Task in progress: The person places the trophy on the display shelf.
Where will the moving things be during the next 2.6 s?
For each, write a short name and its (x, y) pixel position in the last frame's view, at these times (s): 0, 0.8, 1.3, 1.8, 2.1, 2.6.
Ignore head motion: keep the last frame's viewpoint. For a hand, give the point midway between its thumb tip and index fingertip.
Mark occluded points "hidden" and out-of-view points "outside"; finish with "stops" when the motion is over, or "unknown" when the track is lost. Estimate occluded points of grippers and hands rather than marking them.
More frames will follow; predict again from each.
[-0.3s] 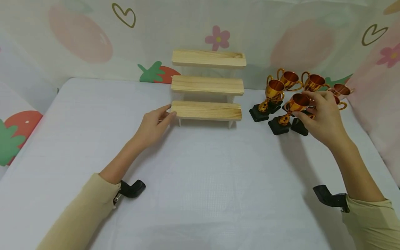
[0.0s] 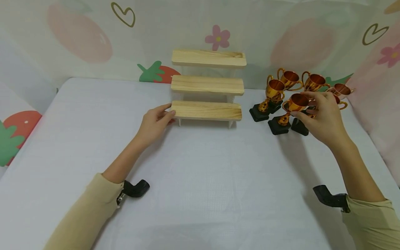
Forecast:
gold trophy with black base: (289, 113) (288, 113) (287, 109) (279, 103) (274, 95) (265, 76)
right hand: (288, 106) (288, 104) (287, 100) (281, 93) (275, 84) (266, 66)

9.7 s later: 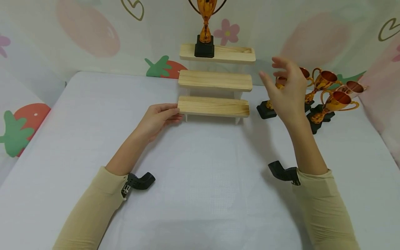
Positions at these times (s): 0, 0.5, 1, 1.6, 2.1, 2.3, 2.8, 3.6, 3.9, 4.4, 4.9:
gold trophy with black base: (274, 97) (274, 97) (274, 97) (280, 95) (279, 95) (279, 96) (279, 95) (277, 91) (278, 88) (279, 81) (279, 73)
right hand: (259, 70) (265, 77) (275, 77) (280, 80) (279, 84) (279, 85) (278, 84) (277, 79) (276, 76) (279, 69) (279, 60)

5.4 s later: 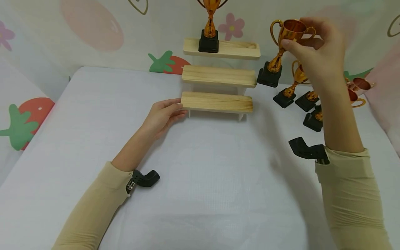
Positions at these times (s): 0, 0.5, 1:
gold trophy with black base: (280, 53) (276, 40) (269, 29)
right hand: (283, 37) (279, 23) (271, 9)

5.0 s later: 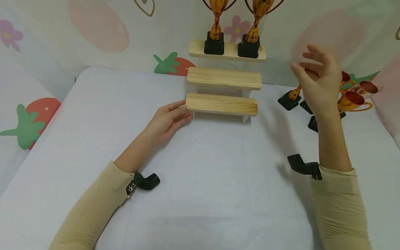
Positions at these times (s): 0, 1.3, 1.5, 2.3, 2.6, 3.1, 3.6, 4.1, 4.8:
gold trophy with black base: (299, 88) (299, 88) (299, 88) (298, 87) (299, 87) (298, 84) (295, 81) (293, 79) (288, 80)
right hand: (290, 60) (308, 65) (305, 68) (300, 74) (298, 74) (298, 70) (294, 68) (294, 65) (289, 65)

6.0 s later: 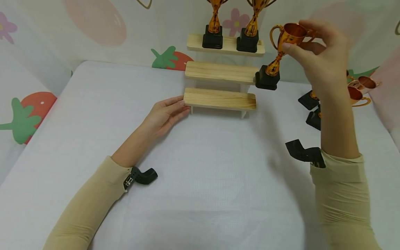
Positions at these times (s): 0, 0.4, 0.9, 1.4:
gold trophy with black base: (279, 57) (269, 52) (256, 49) (242, 50)
right hand: (282, 40) (273, 35) (259, 33) (244, 34)

